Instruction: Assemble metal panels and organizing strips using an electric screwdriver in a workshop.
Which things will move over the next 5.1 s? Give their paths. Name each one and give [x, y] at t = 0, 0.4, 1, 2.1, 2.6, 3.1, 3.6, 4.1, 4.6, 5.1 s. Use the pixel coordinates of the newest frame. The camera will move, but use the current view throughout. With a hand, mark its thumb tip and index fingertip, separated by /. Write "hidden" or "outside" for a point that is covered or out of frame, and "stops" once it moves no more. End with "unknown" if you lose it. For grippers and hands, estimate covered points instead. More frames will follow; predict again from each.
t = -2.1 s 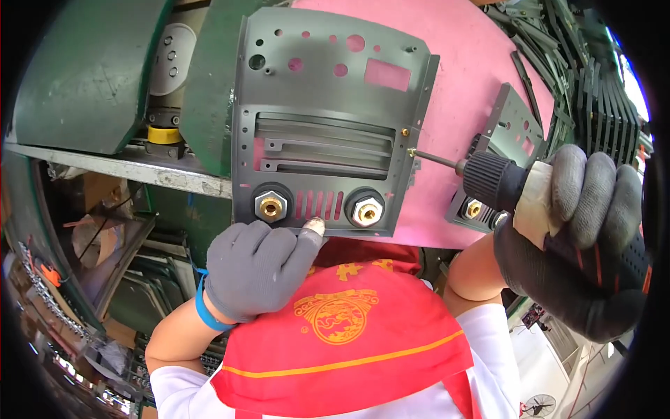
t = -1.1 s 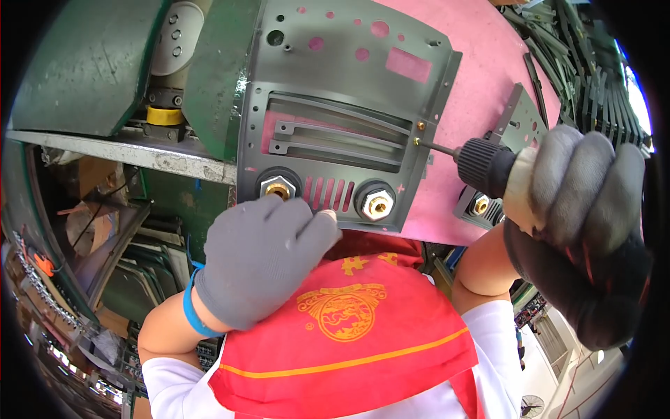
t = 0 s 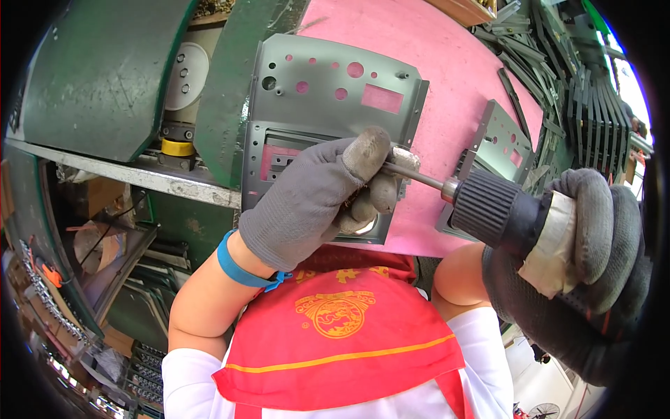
black and orange electric screwdriver: [534, 228] [533, 226] [515, 216] [521, 233] [535, 237] [519, 250] [511, 258] [501, 236] [482, 250] [510, 248]
gray metal panel with brass sockets: [330, 131] [330, 131] [347, 147] [355, 143] [355, 143] [355, 143] [355, 143] [351, 152] [348, 157] [365, 149]
left hand: [368, 121]/[408, 174] [352, 241]/[336, 190] [302, 252]/[324, 230] [361, 188]/[381, 188] [365, 129]/[396, 155] [362, 136]/[400, 180] [356, 217]/[375, 217] [314, 252]/[322, 236] [308, 257]/[318, 243] [321, 251]/[337, 235]

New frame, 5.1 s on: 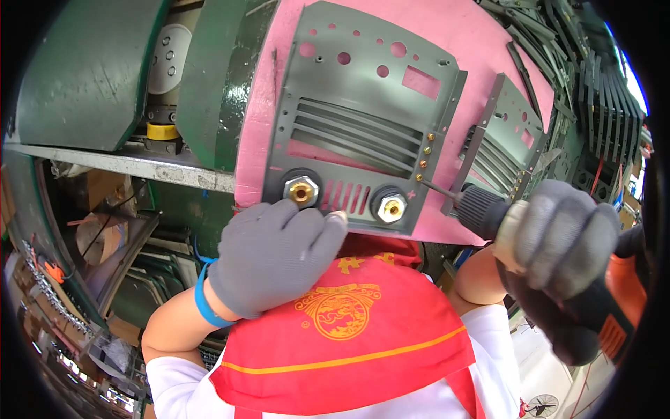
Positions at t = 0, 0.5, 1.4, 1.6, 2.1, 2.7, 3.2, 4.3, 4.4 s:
black and orange electric screwdriver: [529, 241] [571, 227] [572, 224] [561, 230] [567, 234] [576, 231] [551, 180] [501, 112] [488, 105]
gray metal panel with brass sockets: [362, 124] [397, 91] [397, 91] [397, 91] [397, 91] [397, 91] [415, 94] [427, 90] [427, 90]
left hand: [314, 236]/[331, 219] [409, 134]/[426, 122] [387, 73]/[415, 152] [403, 78]/[425, 150] [387, 85]/[418, 143] [393, 99]/[425, 147] [333, 169]/[327, 94] [352, 137]/[353, 93] [356, 137]/[355, 95]

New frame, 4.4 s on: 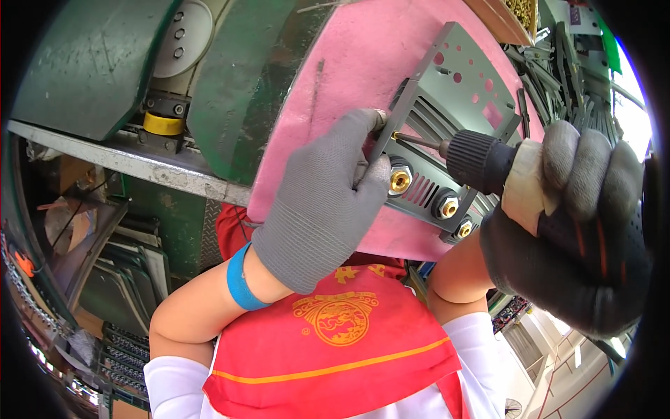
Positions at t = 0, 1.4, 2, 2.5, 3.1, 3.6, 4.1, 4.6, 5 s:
black and orange electric screwdriver: [523, 180] [563, 210] [553, 204] [549, 201] [542, 169] [533, 147] [560, 201] [559, 202] [566, 203]
left hand: [379, 165]/[383, 121] [373, 82]/[394, 121] [369, 65]/[410, 127] [386, 100]/[374, 73] [384, 151]/[387, 103] [386, 151]/[388, 104] [369, 96]/[390, 102] [375, 64]/[421, 139] [388, 57]/[440, 146]

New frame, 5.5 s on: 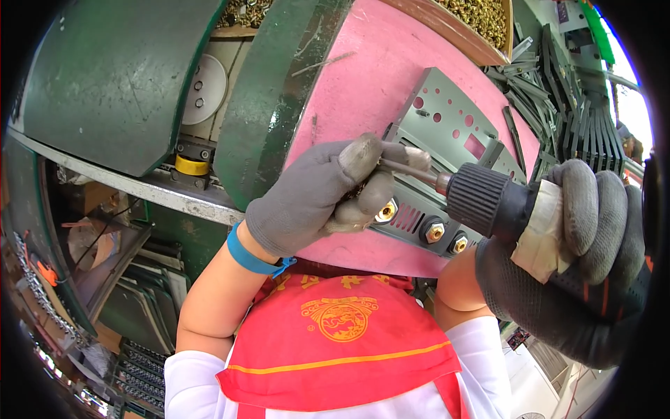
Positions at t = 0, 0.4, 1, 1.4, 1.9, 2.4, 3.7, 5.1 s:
black and orange electric screwdriver: [526, 215] [526, 190] [494, 175] [534, 184] [527, 205] [537, 235] [510, 160] [542, 274]
gray metal panel with brass sockets: [433, 157] [436, 160] [434, 163] [437, 172] [437, 170] [437, 170] [434, 172] [334, 103]
left hand: [373, 122]/[422, 167] [386, 182]/[384, 123] [384, 175]/[385, 136] [395, 185]/[385, 149] [384, 142]/[393, 137] [382, 125]/[402, 165] [388, 165]/[388, 121] [478, 190]/[481, 226]
right hand: [596, 242]/[596, 241] [630, 271]/[615, 217] [609, 258]/[594, 166] [571, 211]/[516, 141] [597, 275]/[570, 222] unknown

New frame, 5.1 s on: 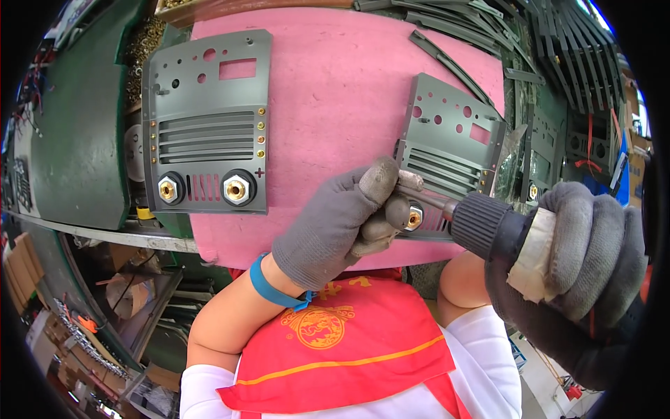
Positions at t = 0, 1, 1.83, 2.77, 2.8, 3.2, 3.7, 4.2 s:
black and orange electric screwdriver: [526, 241] [498, 201] [453, 204] [531, 217] [531, 217] [530, 224] [517, 194] [481, 178]
left hand: [373, 148]/[416, 191] [394, 208]/[390, 160] [366, 195]/[377, 169] [377, 147]/[416, 178] [378, 148]/[417, 178] [389, 156]/[419, 190] [399, 195]/[390, 145] [397, 192]/[392, 153]
right hand: [600, 338]/[592, 328] [584, 300]/[570, 251] [521, 351]/[521, 283] [619, 277]/[613, 280] [622, 276]/[615, 279] [634, 268]/[632, 258] [623, 229]/[618, 196] [576, 240]/[559, 175]

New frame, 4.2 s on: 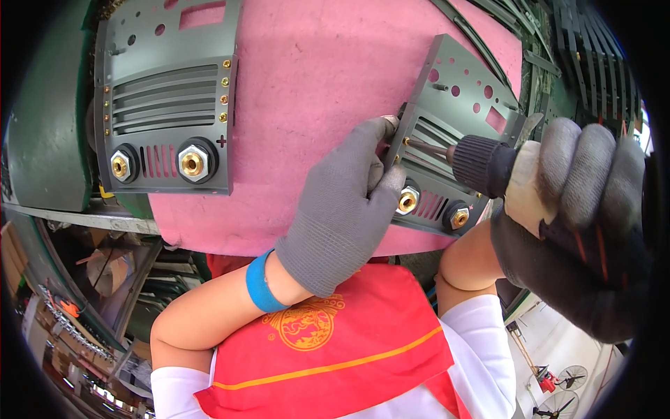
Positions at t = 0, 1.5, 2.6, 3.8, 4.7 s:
black and orange electric screwdriver: [523, 180] [550, 229] [527, 156] [543, 222] [544, 234]
left hand: [393, 171]/[390, 124] [382, 95]/[413, 169] [399, 157]/[397, 107] [368, 80]/[407, 158] [411, 100]/[428, 159]
right hand: [617, 288]/[623, 207] [540, 250]/[578, 262] [623, 303]/[640, 211] [558, 230]/[591, 254] [556, 219]/[593, 242]

